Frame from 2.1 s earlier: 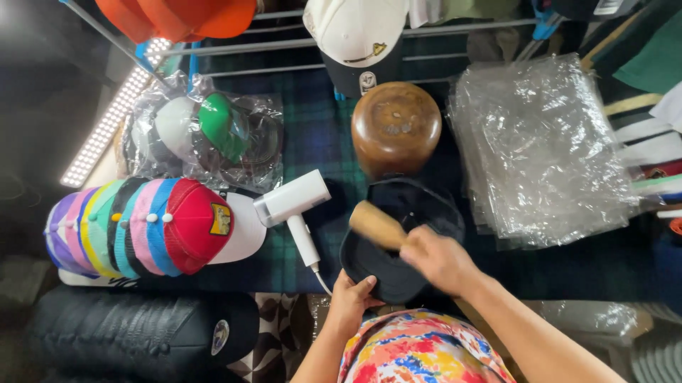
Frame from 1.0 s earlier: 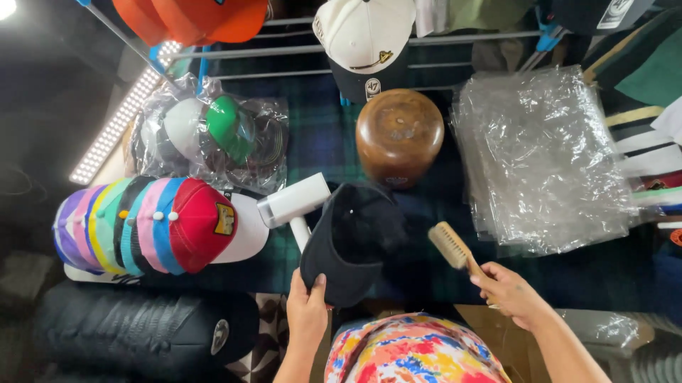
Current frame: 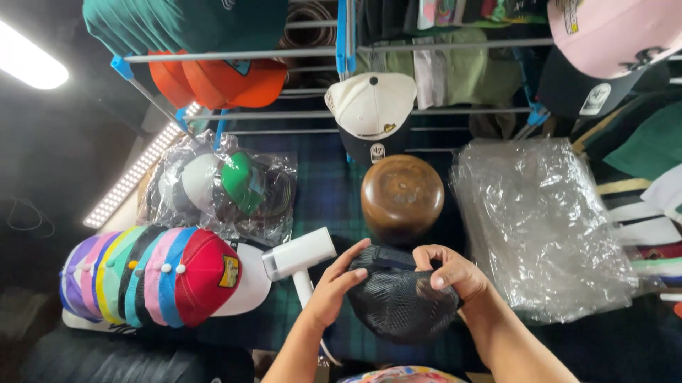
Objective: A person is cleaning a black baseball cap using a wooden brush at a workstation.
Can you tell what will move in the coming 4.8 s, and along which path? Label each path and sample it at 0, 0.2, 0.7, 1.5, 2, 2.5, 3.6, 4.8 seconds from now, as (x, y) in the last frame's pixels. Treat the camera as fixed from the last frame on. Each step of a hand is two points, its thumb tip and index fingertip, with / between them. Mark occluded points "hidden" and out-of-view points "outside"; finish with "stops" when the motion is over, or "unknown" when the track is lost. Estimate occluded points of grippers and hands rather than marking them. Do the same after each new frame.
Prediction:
black mesh baseball cap: (401, 293) (409, 270) (407, 206) (404, 243) (401, 276) (400, 274) (396, 256) (393, 264)
wooden brush: (463, 287) (464, 283) (464, 283) (464, 283) (464, 283) (464, 283) (412, 198) (409, 232)
left hand: (364, 273)/(369, 242) (366, 244)/(374, 218) (383, 169)/(389, 158) (353, 216)/(363, 209) (360, 304)/(354, 289) (365, 308)/(362, 301) (414, 303)/(423, 284) (428, 297)/(430, 283)
right hand: (432, 283)/(434, 275) (429, 245)/(425, 228) (429, 157)/(422, 156) (449, 209)/(430, 214) (450, 289)/(446, 280) (435, 302)/(435, 296) (440, 224)/(430, 203) (438, 256)/(428, 232)

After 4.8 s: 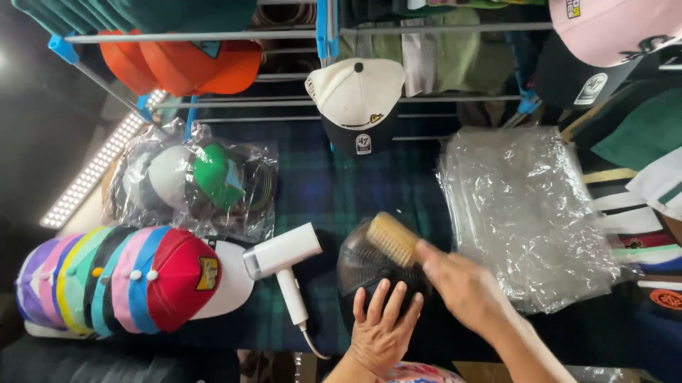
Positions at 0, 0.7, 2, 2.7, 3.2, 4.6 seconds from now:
black mesh baseball cap: (382, 277) (387, 274) (389, 273) (397, 275) (390, 274) (382, 278)
wooden brush: (399, 242) (420, 220) (423, 225) (378, 258) (370, 212) (336, 262)
left hand: (418, 311)/(420, 298) (418, 311)/(423, 297) (420, 311)/(424, 297) (368, 289)/(372, 265) (355, 221)/(353, 203) (334, 291)/(323, 266)
right hand: (430, 271)/(419, 244) (442, 235)/(437, 221) (443, 249)/(442, 231) (395, 314)/(396, 290) (394, 308)/(389, 297) (395, 286)/(397, 255)

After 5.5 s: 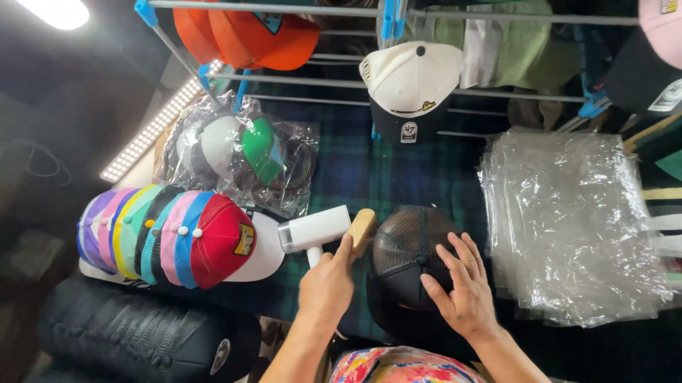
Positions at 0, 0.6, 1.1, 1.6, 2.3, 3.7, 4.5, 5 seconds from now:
wooden brush: (359, 233) (414, 213) (389, 198) (364, 232) (375, 266) (481, 272) (375, 313) (422, 342)
left hand: (345, 262)/(347, 235) (382, 240)/(401, 210) (362, 208)/(370, 207) (353, 262)/(351, 235) (401, 292)/(392, 296) (383, 306)/(366, 286) (347, 289)/(378, 300) (369, 294)/(372, 301)
right hand: (426, 279)/(439, 248) (432, 283)/(438, 263) (435, 290)/(436, 275) (434, 288)/(433, 276) (401, 323)/(402, 289) (497, 297)/(486, 289) (397, 338)/(401, 326) (447, 372)/(445, 358)

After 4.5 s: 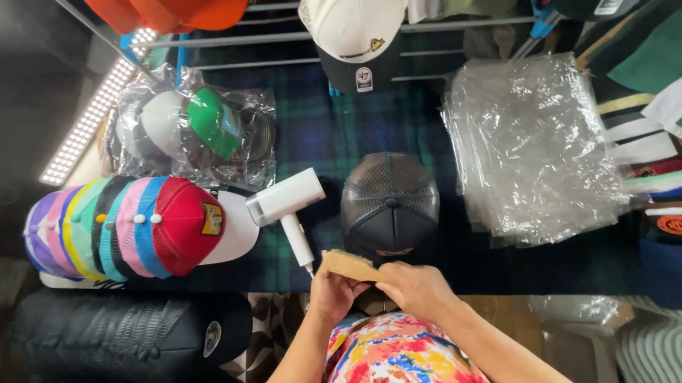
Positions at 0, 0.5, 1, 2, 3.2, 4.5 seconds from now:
wooden brush: (355, 268) (405, 287) (417, 283) (388, 262) (448, 272) (459, 224)
left hand: (325, 251)/(358, 256) (348, 252)/(352, 258) (348, 253)/(354, 258) (348, 256)/(355, 259) (352, 260)/(355, 264) (345, 212)/(331, 191)
right hand: (379, 287)/(382, 275) (432, 309)/(429, 297) (448, 300)/(445, 291) (417, 284)/(424, 274) (471, 299)/(474, 287) (464, 256)/(465, 237)

